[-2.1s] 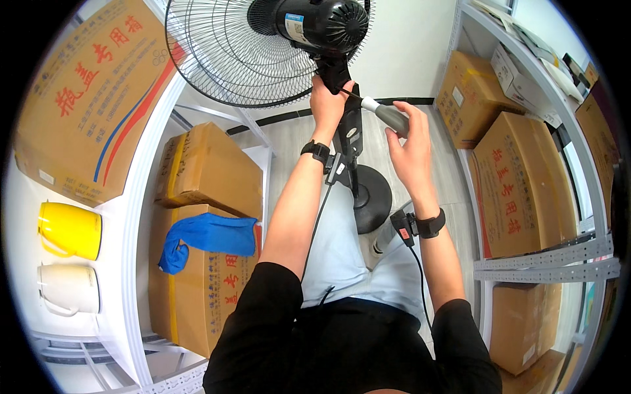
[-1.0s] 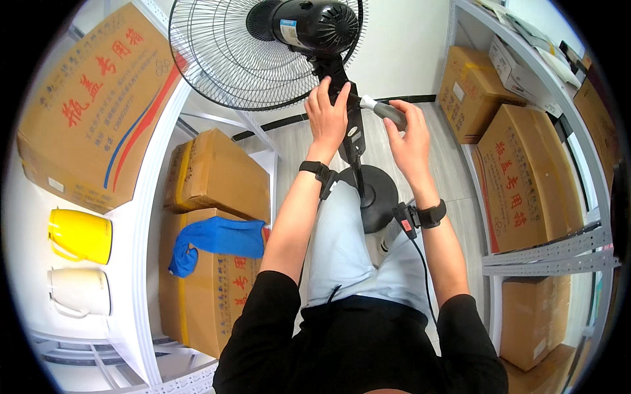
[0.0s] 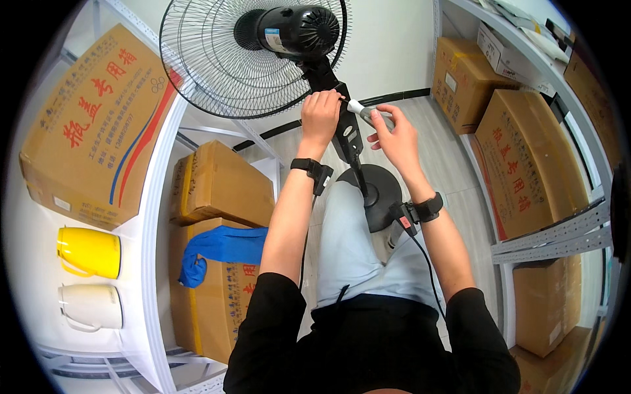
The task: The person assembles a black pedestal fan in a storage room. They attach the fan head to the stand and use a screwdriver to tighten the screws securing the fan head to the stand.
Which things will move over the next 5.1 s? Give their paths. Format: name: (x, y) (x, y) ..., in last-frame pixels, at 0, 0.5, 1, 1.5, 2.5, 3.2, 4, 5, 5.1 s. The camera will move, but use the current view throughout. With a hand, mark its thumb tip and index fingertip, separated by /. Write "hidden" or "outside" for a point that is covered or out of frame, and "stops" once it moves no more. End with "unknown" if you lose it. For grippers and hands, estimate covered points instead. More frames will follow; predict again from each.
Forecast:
gray and white screwdriver: (364, 112) (364, 112) (379, 114) (364, 112) (365, 110) (367, 117) (394, 112) (374, 98) (373, 95)
left hand: (338, 100)/(339, 94) (343, 99)/(341, 94) (336, 104)/(341, 101) (330, 96)/(335, 92) (334, 93)/(337, 93) (338, 97)/(342, 90) (300, 99)/(305, 98) (339, 89)/(314, 85) (338, 90)/(314, 86)
right hand: (366, 120)/(377, 111) (371, 114)/(378, 108) (387, 119)/(391, 113) (372, 119)/(377, 112) (376, 118)/(387, 105) (373, 124)/(379, 116) (402, 119)/(406, 114) (380, 96)/(386, 95) (380, 92)/(384, 90)

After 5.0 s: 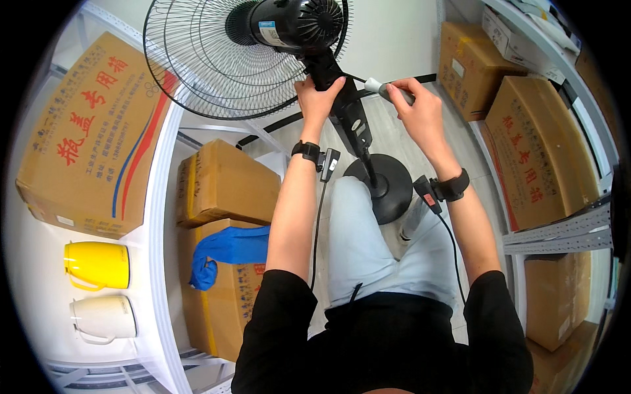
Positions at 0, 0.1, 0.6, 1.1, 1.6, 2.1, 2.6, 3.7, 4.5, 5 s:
right hand: (390, 88)/(395, 86) (389, 84)/(394, 81) (389, 87)/(393, 87) (402, 79)/(405, 92) (397, 96)/(405, 89) (397, 92)/(403, 82) (397, 93)/(402, 85) (402, 88)/(411, 78) (401, 89)/(413, 78) (397, 96)/(407, 81)

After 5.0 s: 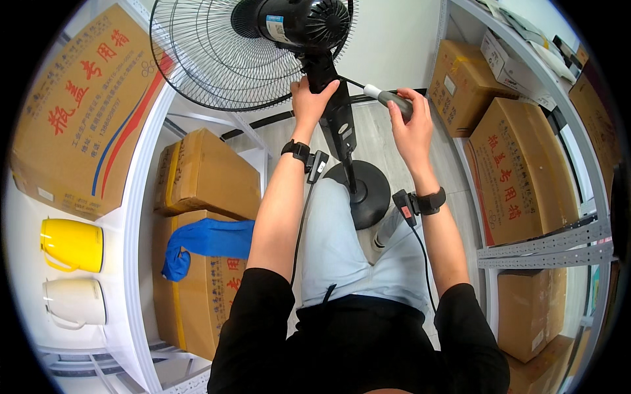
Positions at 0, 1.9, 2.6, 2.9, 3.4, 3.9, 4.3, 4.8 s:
right hand: (389, 104)/(401, 91) (394, 110)/(402, 100) (384, 109)/(392, 99) (395, 100)/(396, 99) (382, 115)/(386, 105) (386, 105)/(393, 99) (386, 104)/(396, 95) (388, 106)/(404, 94)

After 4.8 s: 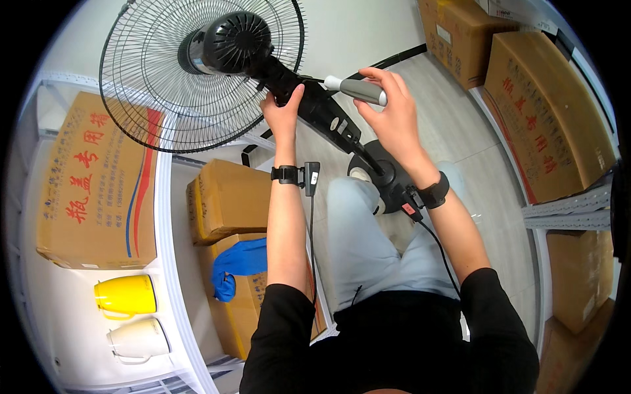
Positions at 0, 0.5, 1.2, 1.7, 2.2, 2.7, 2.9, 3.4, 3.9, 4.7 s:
gray and white screwdriver: (344, 86) (352, 92) (377, 123) (379, 144) (362, 132) (368, 135) (368, 137) (362, 133) stops
left hand: (300, 88)/(285, 90) (300, 88)/(286, 90) (303, 118)/(330, 115) (331, 144)/(339, 147) (326, 145)/(328, 140) (329, 119)/(308, 114) (331, 116)/(311, 113) (331, 114)/(313, 115) (332, 115)/(311, 114) (328, 128)/(316, 127)
right hand: (352, 96)/(366, 74) (360, 103)/(366, 89) (389, 128)/(394, 118) (390, 146)/(395, 138) (372, 138)/(379, 129) (378, 143)/(384, 134) (377, 150)/(382, 136) (370, 146)/(374, 131) (369, 126)/(374, 133) (367, 143)/(371, 130)

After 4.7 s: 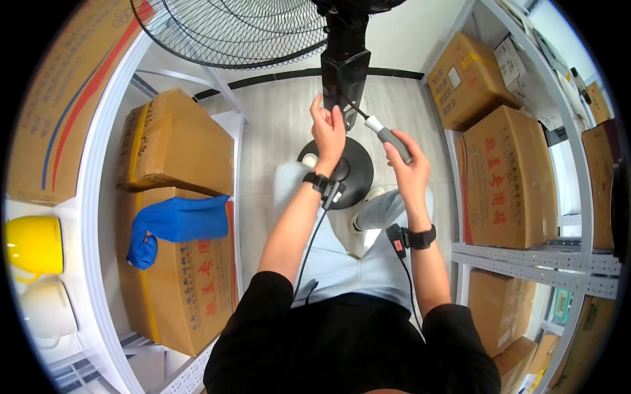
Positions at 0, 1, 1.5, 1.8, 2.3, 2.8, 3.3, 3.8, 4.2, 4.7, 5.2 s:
gray and white screwdriver: (382, 132) (381, 129) (379, 131) (379, 131) (376, 132) (380, 131) (379, 133) (379, 133) (382, 135) (389, 142) (388, 156)
left hand: (341, 108)/(326, 100) (362, 100)/(366, 115) (358, 98)/(364, 112) (357, 97)/(364, 111) (353, 97)/(361, 109) (353, 96)/(360, 107) (355, 96)/(359, 107) (349, 94)/(359, 107) (351, 97)/(365, 108) (349, 96)/(366, 105) (326, 116)/(335, 120)
right hand: (389, 143)/(394, 133) (389, 150)/(402, 141) (392, 146)/(402, 140) (392, 148)/(402, 139) (385, 153)/(396, 144) (394, 149)/(398, 141) (394, 150)/(403, 139) (390, 149)/(397, 140) (391, 154)/(399, 140) (401, 162)/(408, 148) (401, 171)/(406, 160)

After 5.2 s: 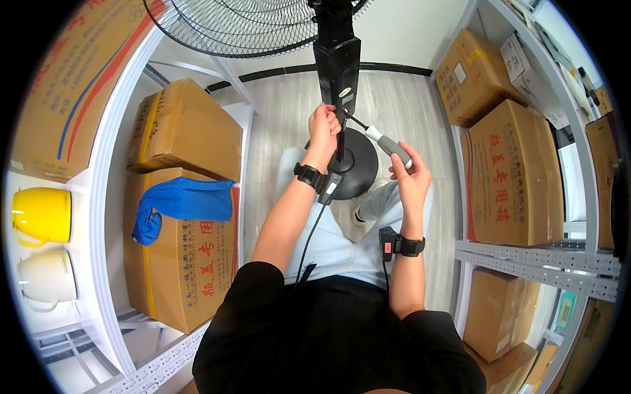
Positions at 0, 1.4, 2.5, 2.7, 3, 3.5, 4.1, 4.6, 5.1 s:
gray and white screwdriver: (382, 140) (368, 141) stops
left hand: (325, 103)/(333, 107) (347, 116)/(348, 123) (343, 114)/(352, 121) (345, 114)/(352, 123) (347, 115)/(352, 127) stops
right hand: (394, 154)/(400, 144) (380, 151)/(380, 150) (372, 154)/(374, 148) (381, 146)/(376, 149) (372, 154)/(376, 151) (378, 156)/(375, 158) (383, 154)/(382, 155) stops

